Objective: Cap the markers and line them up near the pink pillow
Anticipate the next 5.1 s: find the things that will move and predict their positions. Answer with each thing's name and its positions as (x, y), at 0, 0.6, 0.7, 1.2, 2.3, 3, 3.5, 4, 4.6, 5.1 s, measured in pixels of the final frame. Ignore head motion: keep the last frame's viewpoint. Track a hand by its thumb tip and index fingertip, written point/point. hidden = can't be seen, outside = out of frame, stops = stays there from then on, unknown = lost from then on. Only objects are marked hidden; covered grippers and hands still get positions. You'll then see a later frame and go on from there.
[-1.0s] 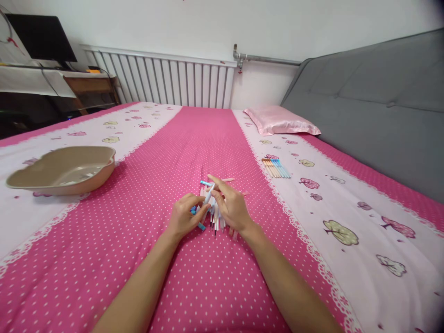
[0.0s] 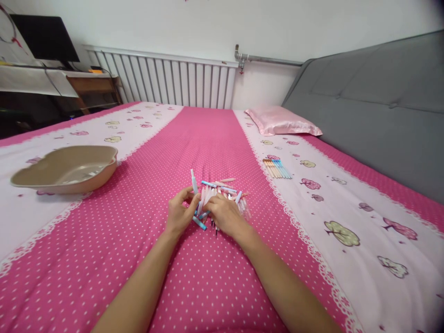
pale blue marker barrel: (195, 186) (204, 191) (208, 194) (215, 201) stops
thin white marker refill: (192, 173) (206, 179) (211, 182) hidden hidden hidden hidden hidden hidden hidden
light blue marker sleeve: (204, 215) (229, 176) (233, 174) (233, 175) (224, 179) (221, 181) stops
left hand: (199, 195)/(198, 189) (206, 201)/(207, 198) (210, 204)/(211, 202) (214, 211)/(213, 217) (214, 211)/(214, 216) stops
right hand: (207, 211)/(203, 213) (226, 184)/(229, 167) (230, 180)/(237, 161) (229, 180)/(235, 161) (222, 186)/(223, 168) (216, 190)/(224, 165) (215, 191)/(221, 173) (213, 191)/(218, 176) (214, 193)/(218, 180) (216, 190)/(217, 176)

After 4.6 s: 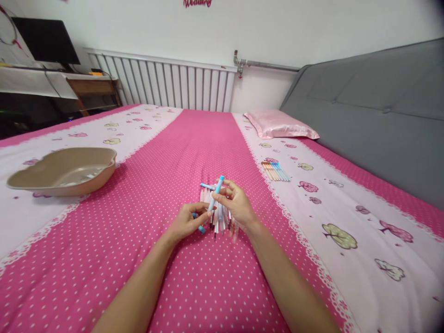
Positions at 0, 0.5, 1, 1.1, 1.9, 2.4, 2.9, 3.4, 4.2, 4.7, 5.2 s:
pale blue marker barrel: (212, 203) (212, 202) (212, 205) (212, 205) (212, 205) (210, 206) (210, 207) (209, 207) (177, 185) (180, 186) (181, 186)
light blue marker sleeve: (219, 185) (219, 185) (220, 187) (220, 186) (220, 188) (217, 185) (217, 186) (214, 188) (169, 169) (174, 170) (174, 170)
left hand: (213, 214)/(213, 219) (213, 213)/(213, 215) (213, 214)/(213, 220) (213, 214)/(214, 218) (214, 216)/(212, 219) (210, 214)/(216, 217) (212, 216)/(215, 220) (216, 221)/(205, 222) (187, 190)/(184, 195) (189, 192)/(186, 196) (190, 192)/(187, 196)
right hand: (212, 195)/(217, 183) (215, 193)/(216, 179) (212, 196)/(217, 183) (213, 194)/(217, 182) (210, 200)/(212, 187) (213, 197)/(208, 186) (212, 198)/(210, 188) (207, 201)/(207, 191) (201, 214)/(192, 204) (199, 218)/(192, 208) (196, 215)/(193, 209)

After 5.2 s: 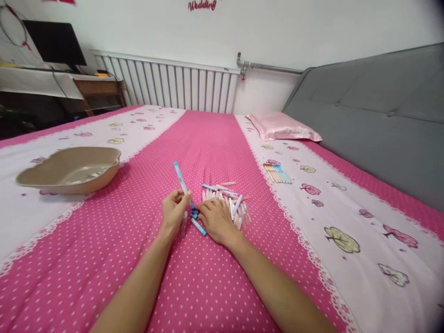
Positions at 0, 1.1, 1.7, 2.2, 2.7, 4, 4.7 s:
pale blue marker barrel: (184, 186) (186, 187) (199, 191) (180, 185) (186, 190) (203, 192) (206, 194)
light blue marker sleeve: (178, 170) (180, 171) (200, 175) (175, 171) (186, 176) (212, 182) (217, 185)
small blue marker cap: (194, 216) (194, 216) (194, 216) (194, 216) (194, 216) (223, 184) (227, 182)
left hand: (193, 192)/(189, 196) (194, 193)/(190, 196) (205, 201)/(203, 202) (187, 191)/(187, 197) (190, 197)/(190, 204) (202, 199)/(204, 198) (201, 200)/(204, 198)
right hand: (198, 215)/(195, 209) (208, 201)/(205, 198) (221, 195)/(213, 191) (200, 209)/(197, 198) (197, 217)/(194, 202) (225, 185)/(219, 180) (233, 182)/(223, 176)

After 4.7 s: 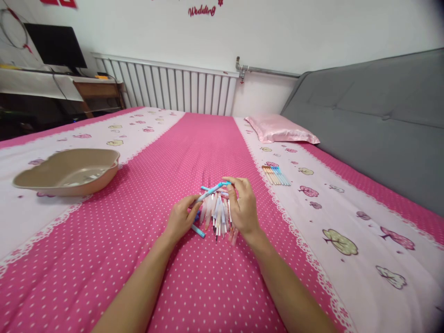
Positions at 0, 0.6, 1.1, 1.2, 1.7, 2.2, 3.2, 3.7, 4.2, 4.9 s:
pale blue marker barrel: (205, 196) (205, 198) (198, 191) (195, 191) (194, 190) (195, 191) (252, 176) (300, 184) (293, 181) (286, 177)
light blue marker sleeve: (216, 188) (217, 193) (201, 176) (197, 175) (191, 173) (190, 172) (253, 155) (300, 170) (290, 169) (281, 169)
small blue marker cap: (226, 184) (224, 188) (203, 168) (197, 166) (189, 163) (186, 162) (255, 144) (302, 162) (291, 162) (279, 165)
left hand: (200, 203)/(203, 200) (201, 204)/(203, 202) (200, 201)/(203, 198) (199, 200)/(201, 196) (198, 200)/(201, 196) (200, 201)/(202, 195) (262, 266)/(266, 248) (281, 258)/(274, 231) (280, 259)/(274, 231) (278, 261)/(276, 232)
right hand: (232, 185)/(222, 179) (226, 188)/(217, 178) (211, 201)/(212, 189) (207, 207)/(206, 198) (197, 209)/(196, 208) (197, 208)/(197, 208) (251, 187)/(250, 185) (301, 194)/(300, 193) (296, 190)/(298, 191) (293, 184)/(296, 186)

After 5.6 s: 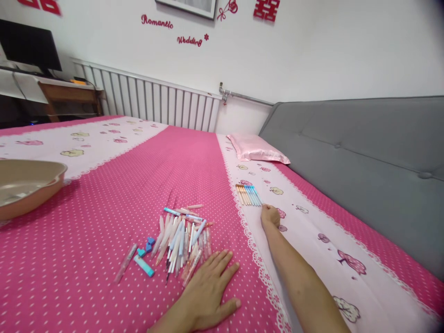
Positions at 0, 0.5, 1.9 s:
right hand: (264, 206)/(267, 207) (264, 204)/(263, 206) (317, 282)/(330, 280)

